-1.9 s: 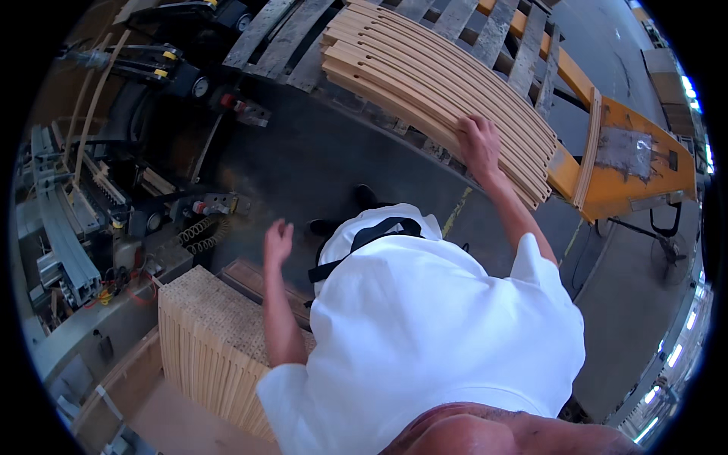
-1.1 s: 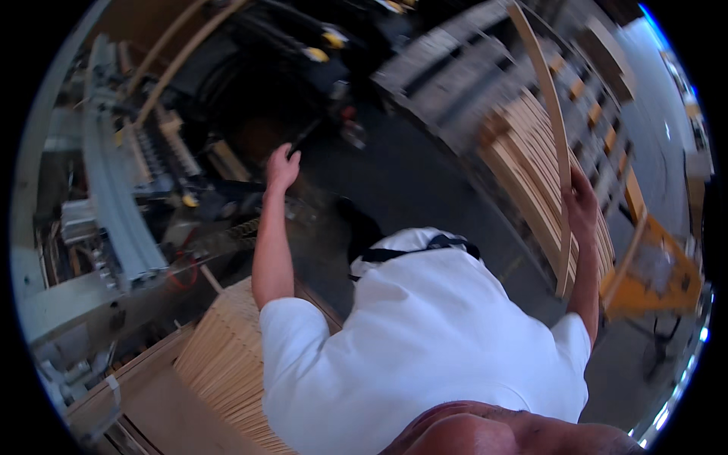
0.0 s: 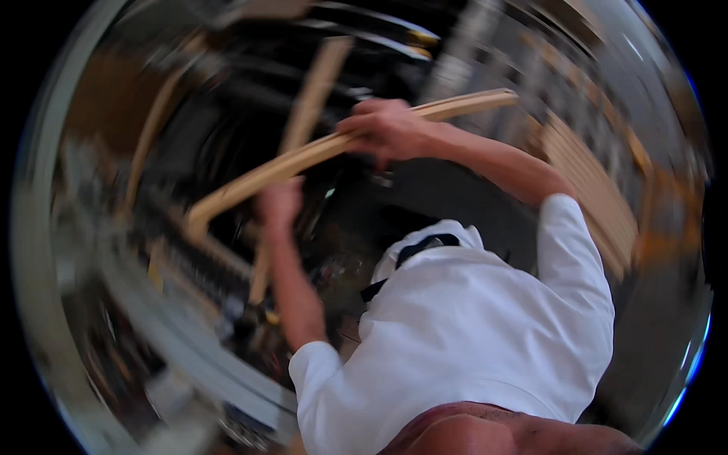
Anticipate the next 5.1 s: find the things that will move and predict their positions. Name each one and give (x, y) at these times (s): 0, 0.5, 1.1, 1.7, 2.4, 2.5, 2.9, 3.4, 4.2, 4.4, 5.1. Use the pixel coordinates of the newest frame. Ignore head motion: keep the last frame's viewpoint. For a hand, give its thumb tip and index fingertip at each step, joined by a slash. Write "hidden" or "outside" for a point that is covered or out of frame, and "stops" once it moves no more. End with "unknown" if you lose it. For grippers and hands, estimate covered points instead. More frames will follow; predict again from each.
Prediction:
curved wooden slat: (289, 159) (368, 269) (384, 331) (417, 376) outside outside hidden hidden hidden hidden hidden
curved wooden slat: (347, 139) (242, 130) (207, 125) (200, 137) (201, 122) (201, 122) (201, 122) (201, 122) (201, 122) (201, 122) (248, 137)
curved wooden slat: hidden hidden hidden hidden hidden hidden hidden hidden (600, 191) (576, 185) (395, 110)
left hand: (298, 184)/(288, 183) (379, 274)/(365, 267) (398, 334)/(390, 338) (425, 375)/(431, 376) outside outside outside (398, 353)/(389, 348) (373, 221)/(364, 215) (288, 184)/(276, 180) (255, 144)/(245, 139)
right hand: (355, 148)/(343, 130) (231, 150)/(221, 145) (203, 135)/(198, 133) (188, 155)/(176, 143) (361, 312)/(352, 311) (378, 308)/(368, 306) (416, 296)/(406, 288) (569, 246)/(575, 236) (610, 229)/(614, 217) (593, 214)/(595, 200) (420, 115)/(397, 100)

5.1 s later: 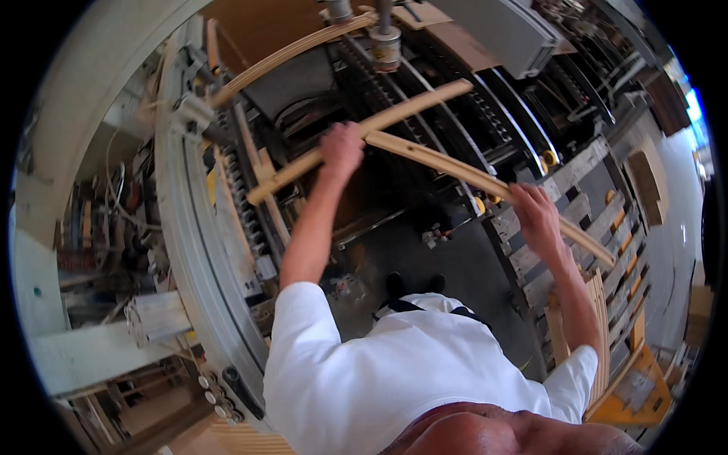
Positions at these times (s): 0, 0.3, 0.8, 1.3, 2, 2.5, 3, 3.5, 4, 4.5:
curved wooden slat: (358, 133) (404, 241) (392, 304) (382, 349) outside outside hidden hidden hidden hidden
curved wooden slat: (500, 190) (382, 119) (326, 96) (322, 95) (324, 90) (324, 90) (324, 90) (324, 90) (324, 90) (320, 98)
curved wooden slat: hidden hidden hidden hidden hidden hidden hidden hidden (590, 340) (577, 272)
left hand: (360, 143)/(354, 133) (426, 244)/(424, 230) (403, 308)/(395, 295) (388, 364)/(373, 355) outside outside outside (413, 346)/(406, 336) (438, 253)/(433, 244) (323, 109)/(310, 92)
right hand: (521, 207)/(514, 187) (383, 123)/(366, 113) (323, 99)/(321, 94) (318, 98)/(314, 94) (282, 236)/(274, 222) (365, 346)/(356, 340) (438, 338)/(432, 326) (576, 337)/(585, 329) (586, 355)/(590, 353) (579, 288)/(589, 270)

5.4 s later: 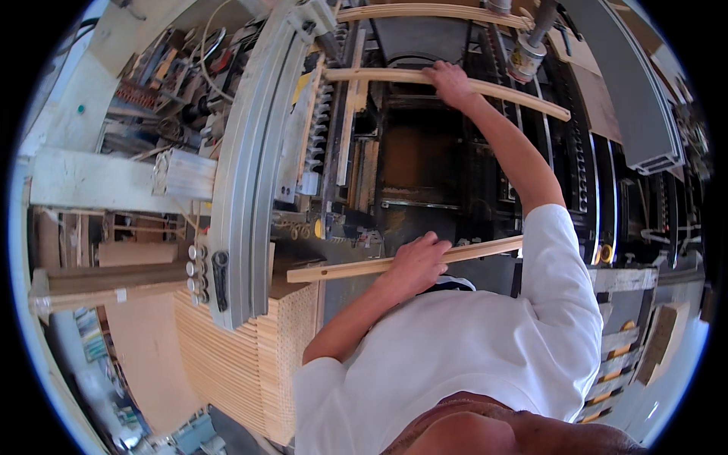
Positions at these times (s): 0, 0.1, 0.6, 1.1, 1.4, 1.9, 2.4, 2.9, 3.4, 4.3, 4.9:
curved wooden slat: (412, 260) (410, 268) (363, 301) (310, 376) (256, 399) (231, 415) hidden hidden hidden hidden hidden
curved wooden slat: (450, 82) (452, 69) (441, 66) (438, 67) (448, 71) (448, 71) (448, 71) (448, 71) (448, 71) (456, 71) (438, 255)
curved wooden slat: hidden hidden hidden hidden hidden hidden hidden hidden (520, 434) (568, 327) (468, 100)
left hand: (441, 269)/(445, 249) (432, 276)/(436, 254) (363, 321)/(351, 303) (317, 397)/(311, 388) (273, 414)/(273, 408) (240, 414)/(240, 415) (230, 395)/(228, 397) (316, 341)/(313, 331) (454, 326)/(458, 316) (450, 85)/(447, 61) (461, 271)/(467, 254)
right hand: (438, 85)/(428, 72) (440, 70)/(435, 62) (432, 67)/(429, 63) (412, 63)/(413, 44) (361, 129)/(360, 117) (351, 294)/(349, 285) (401, 323)/(404, 311) (496, 397)/(507, 394) (514, 439)/(517, 440) (562, 343)/(574, 329) (470, 104)/(457, 88)

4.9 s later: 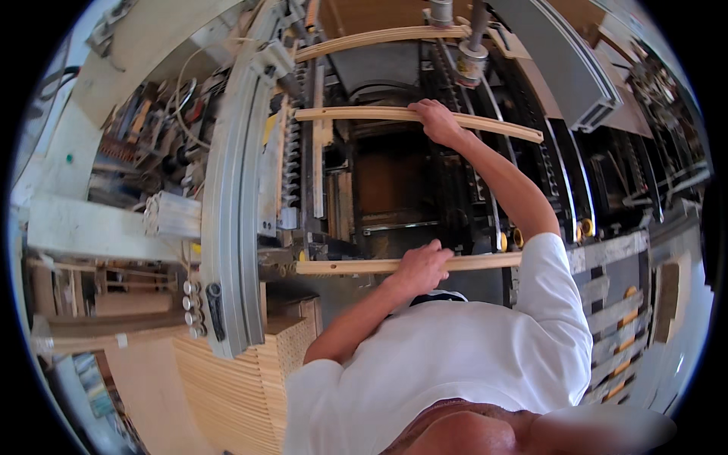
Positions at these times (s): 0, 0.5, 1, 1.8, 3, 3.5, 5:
curved wooden slat: (419, 265) (379, 309) (352, 351) outside hidden hidden hidden
curved wooden slat: (423, 116) (401, 90) (402, 88) (390, 87) (390, 87) (390, 87) (423, 238)
curved wooden slat: hidden hidden hidden hidden hidden (554, 421) (449, 133)
left hand: (445, 277)/(448, 259) (381, 321)/(376, 304) (357, 362)/(346, 352) outside (265, 400)/(259, 393) (418, 349)/(418, 339) (444, 245)/(448, 229)
right hand: (425, 120)/(411, 107) (404, 91)/(402, 86) (404, 90)/(399, 80) (328, 281)/(326, 272) (469, 385)/(477, 377) (548, 423)/(552, 423) (454, 138)/(441, 124)

